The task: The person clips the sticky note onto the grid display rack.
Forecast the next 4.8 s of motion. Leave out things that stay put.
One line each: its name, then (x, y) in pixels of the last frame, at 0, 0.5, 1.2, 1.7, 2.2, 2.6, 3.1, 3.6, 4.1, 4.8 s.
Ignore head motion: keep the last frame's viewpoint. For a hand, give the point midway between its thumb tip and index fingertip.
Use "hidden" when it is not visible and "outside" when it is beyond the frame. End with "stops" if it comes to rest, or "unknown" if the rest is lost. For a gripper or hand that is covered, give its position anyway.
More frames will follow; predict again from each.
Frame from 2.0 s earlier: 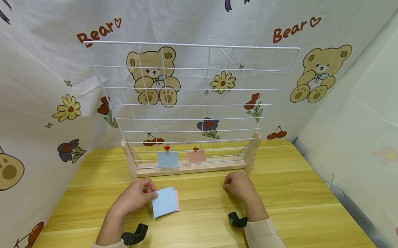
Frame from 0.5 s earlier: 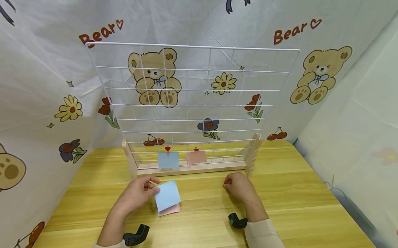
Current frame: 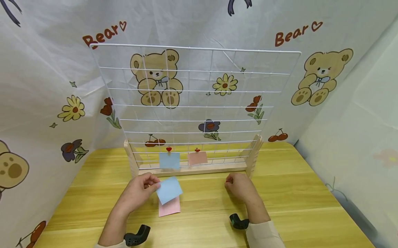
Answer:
blue sticky note: (169, 190) (169, 184) (172, 173) (167, 161) (159, 150) (159, 145) stops
wooden clip with red heart: hidden (225, 184) (221, 183) (218, 182) (215, 182) (215, 181) (211, 178) (205, 174) (197, 170) (180, 151)
left hand: (161, 185) (160, 180) (161, 172) (155, 164) (151, 156) (151, 151) stops
right hand: (229, 185) (228, 186) (225, 184) (220, 183) (218, 183) (217, 181) (214, 177) (208, 173) (200, 171) (184, 152)

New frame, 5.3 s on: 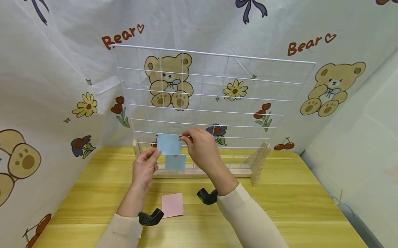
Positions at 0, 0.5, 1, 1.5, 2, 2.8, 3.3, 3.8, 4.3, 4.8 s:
wooden clip with red heart: (180, 138) (175, 134) stops
right hand: (183, 138) (178, 134) (175, 133) stops

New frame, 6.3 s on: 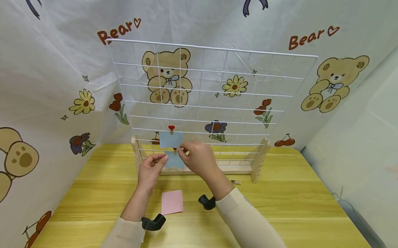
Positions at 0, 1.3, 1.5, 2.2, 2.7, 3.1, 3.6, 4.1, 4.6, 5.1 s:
pink sticky note: (172, 202) (172, 202) (172, 202) (174, 202) (178, 202) (181, 196) (183, 198) (184, 196) stops
left hand: (168, 157) (180, 178) (181, 183) (181, 197) (181, 208) (182, 204) (185, 205) (187, 200) (181, 190) (182, 189)
right hand: (181, 150) (203, 182) (210, 183) (239, 175) (241, 179) (234, 184) stops

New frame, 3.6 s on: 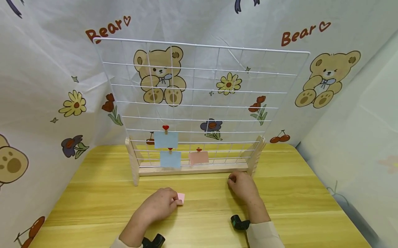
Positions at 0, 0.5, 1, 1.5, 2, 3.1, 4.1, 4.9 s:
pink sticky note: (179, 198) (180, 196) (177, 195) (177, 196) (178, 195) (178, 185) (195, 165) (202, 150)
left hand: (181, 205) (183, 200) (177, 190) (178, 189) (178, 186) (177, 183) (192, 166) (200, 154)

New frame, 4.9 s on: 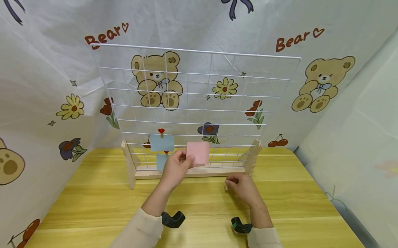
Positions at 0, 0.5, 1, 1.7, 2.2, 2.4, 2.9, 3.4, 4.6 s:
pink sticky note: (198, 153) (197, 148) (196, 146) (196, 145) (196, 146) (196, 146) (196, 146) (195, 145) (193, 144)
wooden clip with green heart: (226, 187) (225, 186) (223, 182) (214, 169) (211, 155) (209, 149) (202, 137) (197, 134) (194, 133)
left hand: (196, 157) (195, 152) stops
right hand: (229, 183) (229, 182) (227, 179) (219, 169) (217, 155) (215, 149) (207, 136) (201, 132) (197, 133)

